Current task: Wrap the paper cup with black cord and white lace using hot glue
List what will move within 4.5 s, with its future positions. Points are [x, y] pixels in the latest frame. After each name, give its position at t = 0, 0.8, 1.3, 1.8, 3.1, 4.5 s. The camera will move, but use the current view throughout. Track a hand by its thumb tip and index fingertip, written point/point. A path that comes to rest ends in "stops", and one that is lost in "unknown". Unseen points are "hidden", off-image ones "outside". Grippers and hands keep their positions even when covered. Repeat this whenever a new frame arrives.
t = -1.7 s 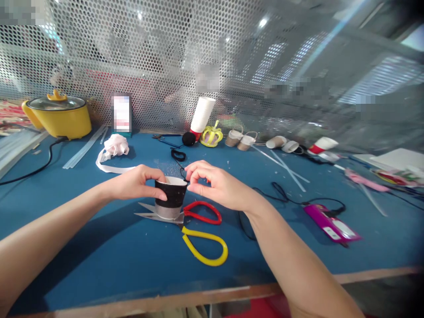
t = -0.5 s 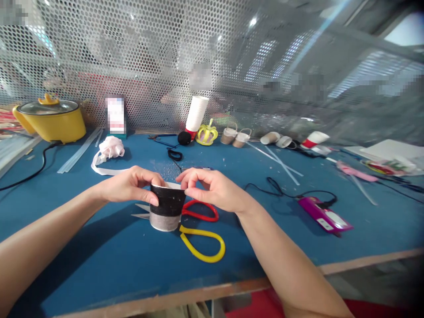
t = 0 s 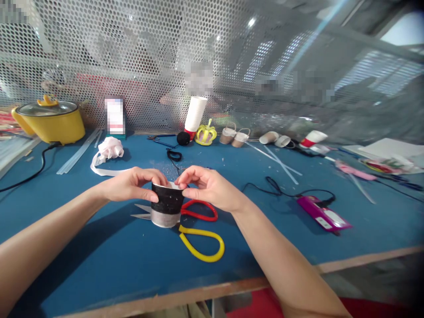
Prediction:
paper cup wrapped with black cord: [166, 204] [164, 199] [163, 197] [163, 196] [160, 194] [159, 186]
left hand: [161, 200]/[158, 197] [166, 191]/[167, 191] [165, 188]/[163, 192] [163, 187]/[162, 190] [161, 183]/[159, 184] [164, 186]/[164, 164]
right hand: [182, 192]/[182, 184] [174, 191]/[168, 184] [176, 194]/[171, 190] [180, 179]/[182, 183] [164, 178]/[162, 176] [173, 174]/[169, 173]

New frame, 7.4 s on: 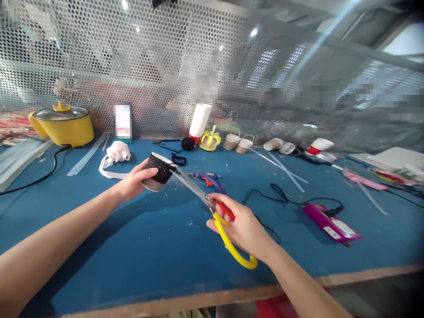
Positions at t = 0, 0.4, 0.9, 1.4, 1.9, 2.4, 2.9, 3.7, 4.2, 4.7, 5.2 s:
paper cup wrapped with black cord: [158, 172] [161, 181] [161, 177] [163, 178] [161, 175] [163, 173] [167, 184] [156, 168] [149, 159] [153, 166] [161, 180]
red and yellow handled scissors: [212, 207] [205, 201] [202, 195] [202, 196] [205, 194] [187, 210] [187, 210] [187, 210] [187, 210] [218, 186] [194, 187]
short piece of black cord: hidden hidden hidden hidden hidden hidden [189, 173] [170, 182] [170, 182] [170, 182] hidden
left hand: [157, 169]/[163, 165] [166, 177]/[170, 172] [166, 172]/[168, 167] [167, 172]/[169, 171] [164, 169]/[164, 169] [173, 184]/[163, 162] [176, 192]/[173, 179] [160, 165]/[158, 164] [154, 158]/[151, 155] [153, 164]/[157, 161] [167, 176]/[171, 170]
right hand: [208, 220]/[206, 200] [199, 214]/[202, 194] [192, 209]/[201, 192] [193, 203]/[199, 187] [196, 199]/[199, 194] [185, 192]/[184, 184] [198, 168]/[201, 173] [203, 191]/[205, 184] [206, 225]/[190, 200] [220, 191]/[203, 186] [182, 211]/[190, 184]

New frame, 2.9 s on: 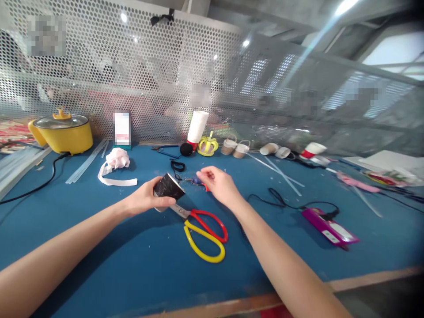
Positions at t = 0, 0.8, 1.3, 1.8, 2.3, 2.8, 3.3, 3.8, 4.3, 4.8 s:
paper cup wrapped with black cord: [168, 192] [156, 176] [149, 167] [153, 174] [161, 188] [161, 190] [160, 190] stops
red and yellow handled scissors: [188, 218] [188, 218] [188, 218] [217, 195] [194, 195] [194, 199] [194, 200] [195, 199] [197, 201] [197, 203]
short piece of black cord: [189, 181] [170, 190] [170, 190] [170, 190] hidden hidden hidden hidden hidden hidden
left hand: [176, 200]/[173, 186] [160, 173]/[158, 172] [154, 166]/[151, 163] [153, 172]/[157, 168] [167, 184]/[170, 177] [166, 189]/[171, 179] [167, 189]/[170, 180] stops
right hand: [197, 175]/[200, 180] [203, 198]/[204, 191] [206, 233]/[190, 207] [219, 199]/[203, 194] [183, 219]/[190, 192] [183, 224]/[191, 197] [184, 222]/[191, 200] stops

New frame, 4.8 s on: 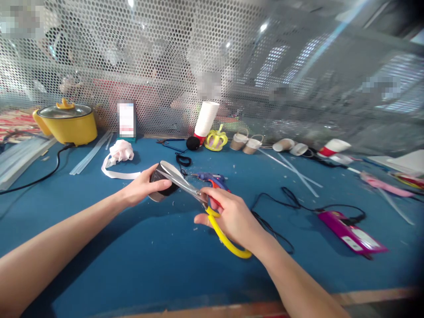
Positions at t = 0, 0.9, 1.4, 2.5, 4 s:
left hand: [170, 181]/[171, 173] [173, 181]/[170, 172] [173, 182]/[169, 171] [174, 185]/[166, 164] [173, 185]/[170, 177]

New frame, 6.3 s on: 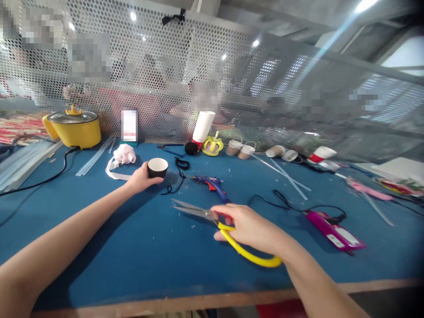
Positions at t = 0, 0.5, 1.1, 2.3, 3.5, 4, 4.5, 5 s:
red and yellow handled scissors: [217, 220] [231, 194] [226, 175] [226, 189] stops
blue hot glue gun: [213, 185] [213, 185] [213, 185] [222, 175] [217, 171] stops
short piece of black cord: [174, 188] [174, 188] [174, 188] [174, 188] [185, 174] stops
left hand: [163, 179]/[154, 165] [187, 204]/[187, 194] [202, 227]/[193, 196] outside [178, 170]/[184, 166] unknown
right hand: [214, 231]/[213, 220] [227, 201]/[229, 192] [227, 180]/[226, 175] [226, 183]/[225, 175] [185, 191]/[183, 192] [198, 210]/[195, 211] [280, 224]/[283, 232] [230, 190]/[229, 189]

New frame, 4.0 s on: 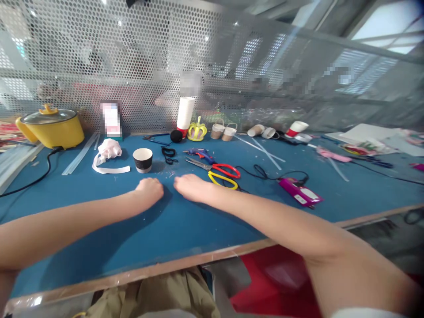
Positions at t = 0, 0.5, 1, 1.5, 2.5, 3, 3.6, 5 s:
paper cup wrapped with black cord: [142, 160] [142, 160] [142, 160] [147, 157] [157, 172] stops
right hand: [185, 190]/[183, 192] [251, 190]/[255, 196] [209, 168]/[209, 167] [144, 159]/[145, 157] [158, 174]/[164, 177] [158, 177]/[162, 175] [158, 177]/[160, 174] [171, 199]/[177, 202]

